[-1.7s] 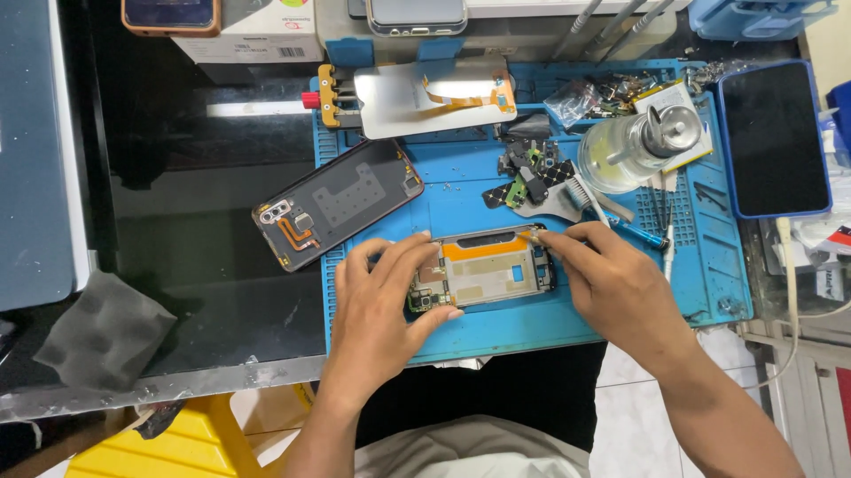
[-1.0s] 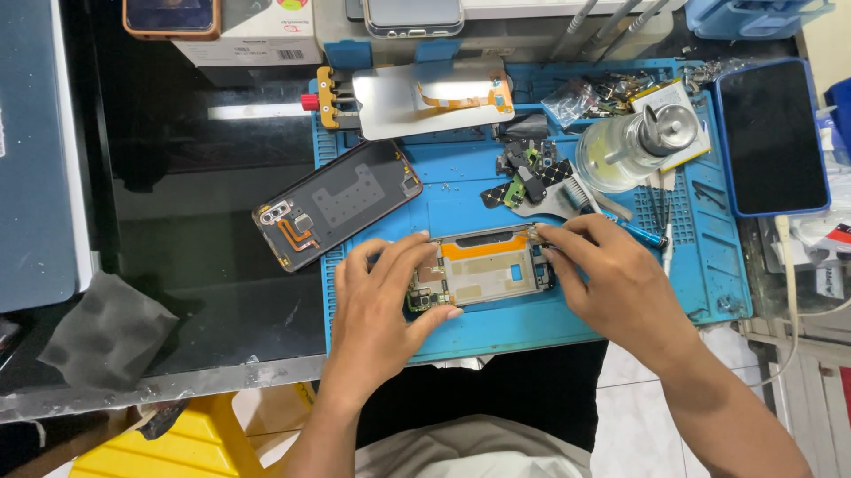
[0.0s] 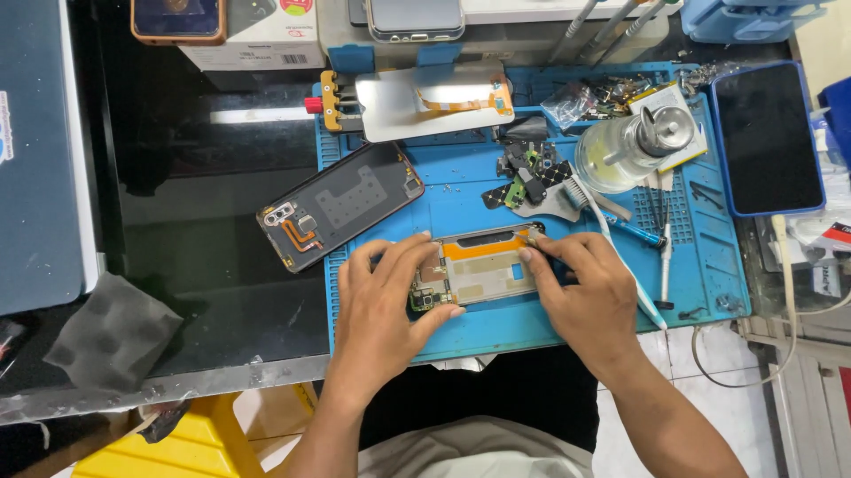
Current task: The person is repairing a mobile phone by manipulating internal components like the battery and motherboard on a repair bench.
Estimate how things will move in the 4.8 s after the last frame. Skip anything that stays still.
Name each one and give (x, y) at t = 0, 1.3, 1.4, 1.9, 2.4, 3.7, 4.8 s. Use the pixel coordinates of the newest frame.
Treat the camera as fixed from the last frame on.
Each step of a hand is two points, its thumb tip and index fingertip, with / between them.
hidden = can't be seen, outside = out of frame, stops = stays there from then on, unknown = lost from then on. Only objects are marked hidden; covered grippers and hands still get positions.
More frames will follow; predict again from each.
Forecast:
metal tweezers: (555, 263) (521, 241) (535, 232) (543, 234) (543, 241) (533, 265) (527, 260)
right hand: (525, 251)/(538, 245) (536, 242)/(527, 226) (542, 237)/(536, 223) (548, 240)/(545, 224) (549, 247)/(544, 236) (560, 293)/(537, 261) (547, 290)/(535, 260)

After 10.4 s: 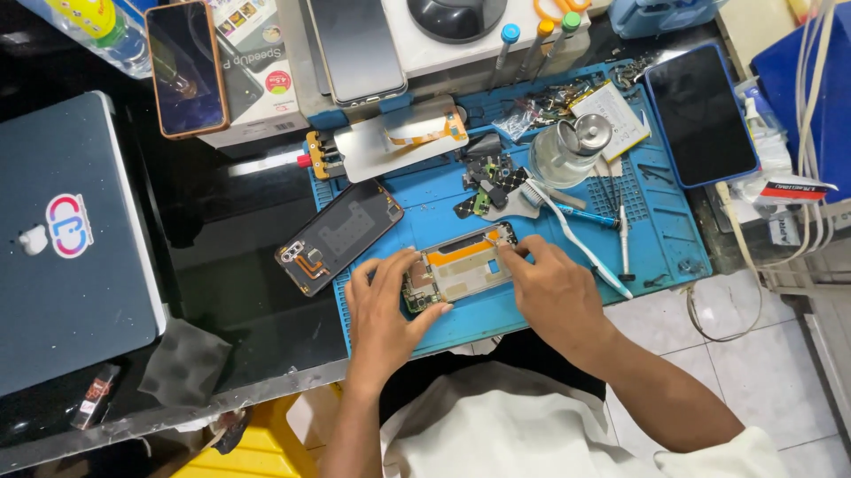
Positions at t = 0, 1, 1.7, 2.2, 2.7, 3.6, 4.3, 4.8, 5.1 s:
right hand: (518, 263)/(503, 257) (513, 266)/(500, 257) (518, 273)/(504, 249) (523, 268)/(508, 248) (525, 268)/(510, 244) (526, 267)/(511, 246) (528, 262)/(511, 242) stops

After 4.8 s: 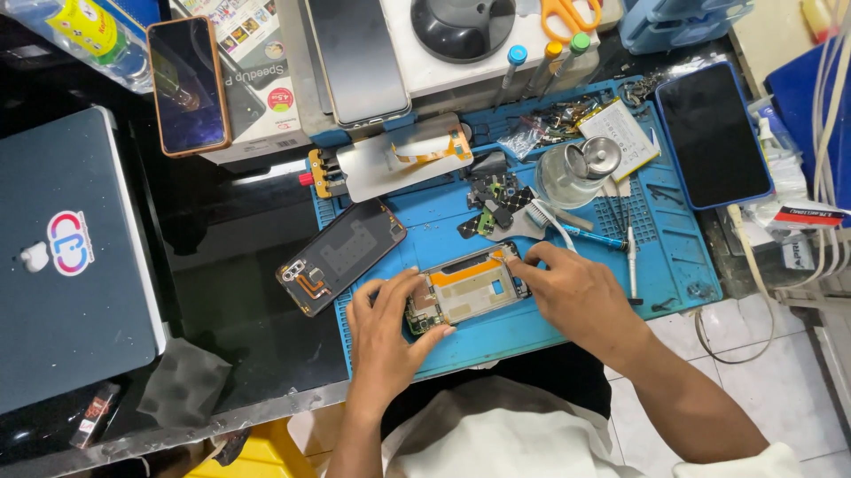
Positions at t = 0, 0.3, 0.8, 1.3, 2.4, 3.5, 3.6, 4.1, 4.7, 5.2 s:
right hand: (533, 280)/(513, 262) (534, 277)/(512, 259) (525, 286)/(509, 266) (523, 287)/(506, 266) (516, 286)/(504, 268) (524, 289)/(510, 264) stops

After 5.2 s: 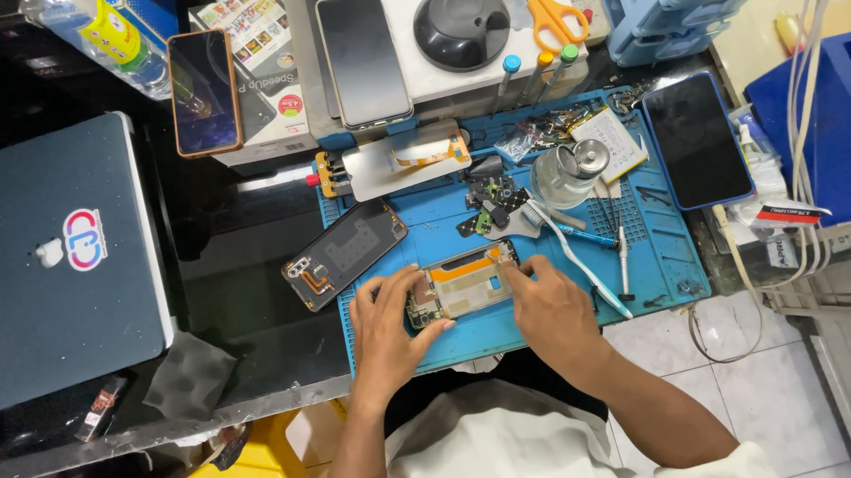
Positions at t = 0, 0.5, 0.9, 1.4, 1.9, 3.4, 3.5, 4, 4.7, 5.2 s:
metal tweezers: (501, 263) (498, 262) (497, 262) (612, 251) (628, 237) (640, 253) stops
right hand: (520, 289)/(506, 266) (515, 288)/(504, 267) (515, 283)/(503, 262) (613, 265)/(610, 241) (606, 236)/(612, 222) (486, 251)/(492, 251) (487, 250)/(493, 252) (488, 247)/(493, 253) (491, 242)/(488, 251) (481, 250)/(484, 253)

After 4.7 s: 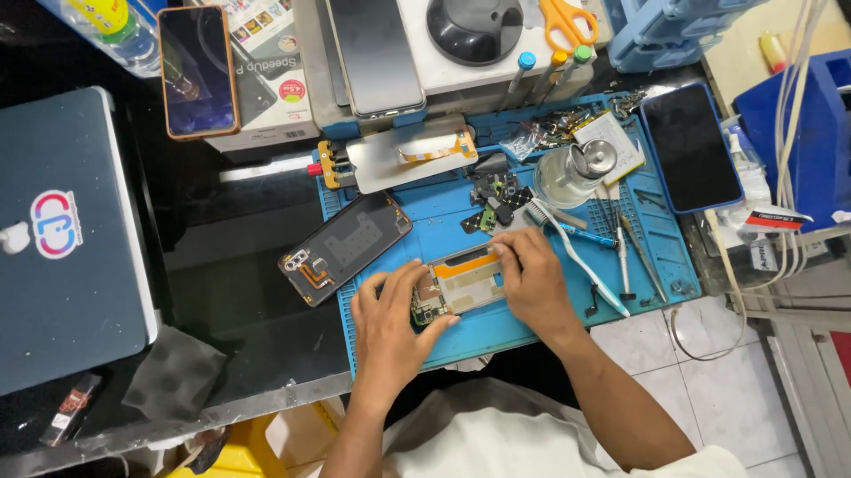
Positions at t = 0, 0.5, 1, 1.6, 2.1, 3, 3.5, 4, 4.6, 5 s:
right hand: (498, 237)/(494, 246) (487, 243)/(489, 247) (489, 242)/(497, 252) (490, 246)/(488, 247) (493, 243)/(490, 247) (490, 247)/(492, 252) (495, 245)/(493, 249) (488, 244)/(497, 251) (492, 242)/(499, 252) (485, 248)/(495, 252)

